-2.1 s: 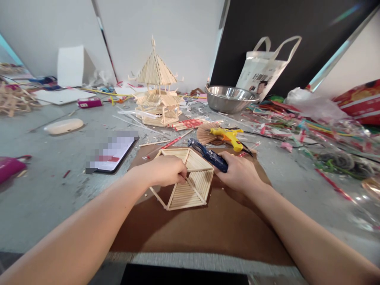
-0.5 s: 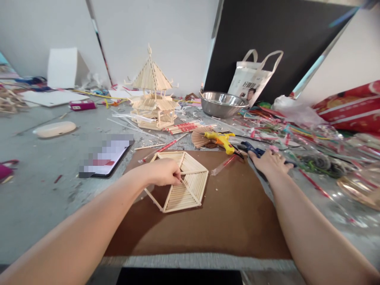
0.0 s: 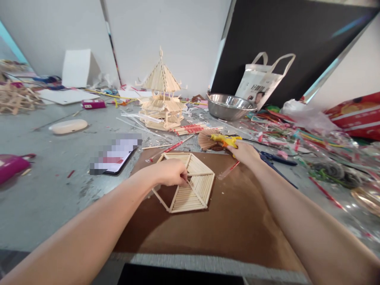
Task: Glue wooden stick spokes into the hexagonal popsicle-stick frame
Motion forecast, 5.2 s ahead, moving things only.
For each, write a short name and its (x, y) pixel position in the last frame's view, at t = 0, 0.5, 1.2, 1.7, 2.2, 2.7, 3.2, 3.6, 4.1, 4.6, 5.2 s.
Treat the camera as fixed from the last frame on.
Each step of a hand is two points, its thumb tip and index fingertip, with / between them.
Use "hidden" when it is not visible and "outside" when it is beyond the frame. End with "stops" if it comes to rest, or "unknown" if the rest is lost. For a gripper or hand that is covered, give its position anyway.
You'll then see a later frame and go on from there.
yellow hot glue gun: (227, 141) (252, 135) (221, 170) (218, 173) (219, 172) (222, 171) (233, 154) (234, 155) (234, 155) (241, 146) (239, 148)
short wooden stick piece: hidden (186, 158) (185, 151) (185, 151) (186, 151) (186, 151) (188, 149) (188, 150) (188, 150) (188, 165) (187, 184)
left hand: (186, 186)/(185, 186) (193, 161)/(188, 162) (188, 148)/(181, 152) (190, 148)/(181, 154) (190, 149)/(180, 154) (189, 148)/(180, 153) (192, 152)/(187, 155) (193, 152)/(187, 155) (192, 152)/(187, 155) (190, 172)/(189, 173) (185, 185)/(186, 185)
right hand: (228, 145)/(233, 148) (235, 148)/(236, 150) (215, 175)/(214, 171) (219, 178)/(213, 172) (219, 177)/(215, 172) (218, 175)/(218, 172) (220, 163)/(224, 165) (220, 165)/(224, 165) (220, 165)/(223, 164) (230, 151)/(231, 153) (227, 155)/(229, 157)

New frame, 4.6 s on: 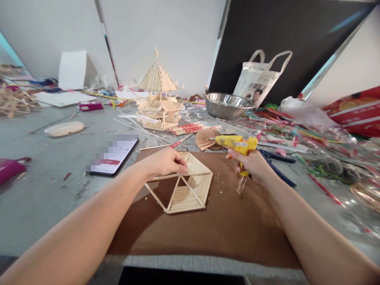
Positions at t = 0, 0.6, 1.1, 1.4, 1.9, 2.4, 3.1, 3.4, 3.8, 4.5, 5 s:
short wooden stick piece: (184, 165) (184, 184) stops
left hand: (187, 172)/(186, 173) (183, 185)/(184, 185) stops
right hand: (227, 150)/(228, 152) (225, 154)/(227, 156) (224, 154)/(227, 156) stops

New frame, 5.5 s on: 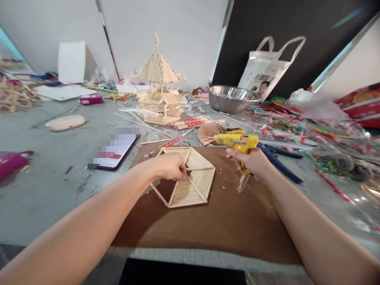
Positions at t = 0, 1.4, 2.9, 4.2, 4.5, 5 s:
left hand: (184, 180)/(183, 181) (183, 179)/(182, 181) (182, 160)/(179, 162) (185, 178)/(184, 179) (184, 177)/(183, 180) (186, 157)/(175, 163)

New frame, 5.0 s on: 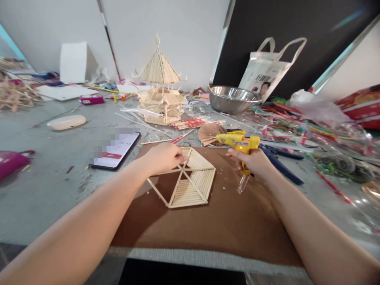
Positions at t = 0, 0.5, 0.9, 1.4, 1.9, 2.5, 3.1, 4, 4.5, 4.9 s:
hexagonal wooden stick frame: (184, 177) (184, 177) (183, 177) (190, 166) (179, 124) (195, 141) (203, 147) stops
yellow hot glue gun: (240, 142) (239, 139) (231, 140) (240, 142) stops
left hand: (186, 158)/(176, 164) (178, 170)/(174, 171) (173, 174)/(172, 173) (181, 160)/(177, 163) (182, 137)/(183, 140) (196, 151)/(200, 156) (160, 129)/(186, 135) (192, 147)/(189, 144) stops
right hand: (228, 150)/(230, 153) (235, 145)/(235, 145) (228, 143)/(233, 154) (238, 146)/(237, 142) (230, 149)/(228, 144) (224, 150)/(221, 153) (233, 145)/(232, 147) (233, 146)/(229, 146) stops

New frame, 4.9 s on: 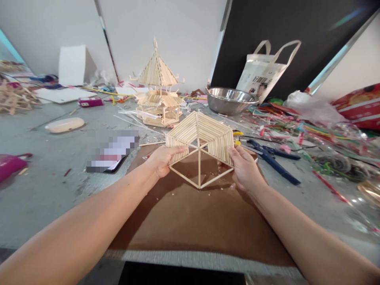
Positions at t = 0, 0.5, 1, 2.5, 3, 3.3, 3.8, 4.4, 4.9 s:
hexagonal wooden stick frame: (199, 148) (199, 151) (201, 156) (199, 150) (197, 146) (196, 141) stops
left hand: (188, 149)/(189, 146) (187, 148)/(188, 145) (182, 143)/(189, 149) (178, 137)/(188, 142) (178, 140)/(185, 145) (183, 144)/(183, 140) stops
right hand: (228, 147)/(225, 149) (226, 147)/(224, 151) (225, 151)/(220, 152) (228, 149)/(222, 150) (224, 152)/(222, 154) stops

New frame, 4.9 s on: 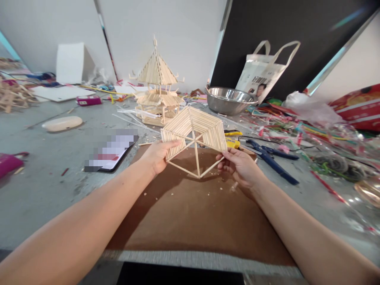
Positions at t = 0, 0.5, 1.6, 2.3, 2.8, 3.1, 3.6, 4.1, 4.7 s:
hexagonal wooden stick frame: (194, 141) (198, 151) (191, 178) stops
left hand: (182, 143)/(182, 137) (170, 130)/(172, 152) (174, 153)/(170, 156) (174, 146)/(167, 151) (171, 141)/(169, 146) (171, 140)/(169, 146) (174, 142)/(170, 146) (166, 138)/(166, 142) (171, 142)/(168, 145)
right hand: (222, 152)/(222, 154) (227, 149)/(230, 155) (215, 162)/(207, 159) (219, 158)/(212, 156) (218, 159)/(212, 158) (220, 158)/(213, 158) (224, 156)/(217, 155) (236, 150)/(232, 150) (233, 151)/(229, 150)

